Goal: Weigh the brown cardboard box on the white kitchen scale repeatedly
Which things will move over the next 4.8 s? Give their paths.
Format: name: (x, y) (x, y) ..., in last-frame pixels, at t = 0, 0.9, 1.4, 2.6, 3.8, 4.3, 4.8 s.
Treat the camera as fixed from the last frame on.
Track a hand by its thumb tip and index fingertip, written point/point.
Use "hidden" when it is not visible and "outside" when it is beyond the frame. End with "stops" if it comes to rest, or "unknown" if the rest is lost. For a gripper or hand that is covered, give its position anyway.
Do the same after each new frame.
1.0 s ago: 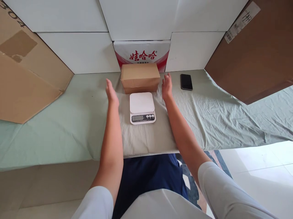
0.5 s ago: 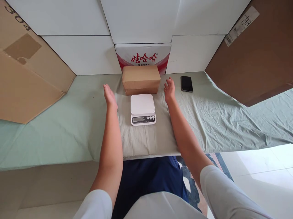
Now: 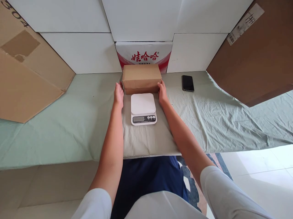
small brown cardboard box: (142, 78) (142, 78) (142, 78) (146, 93) stops
left hand: (115, 83)/(120, 80) (119, 81)/(126, 80) (120, 81)/(126, 80) (121, 113)/(126, 101) (107, 112)/(110, 99) (109, 111)/(113, 99) (114, 109)/(118, 97)
right hand: (158, 82)/(155, 78) (156, 84)/(156, 76) (154, 84)/(157, 76) (162, 109)/(165, 95) (172, 104)/(176, 92) (168, 104)/(168, 94) (167, 102)/(164, 95)

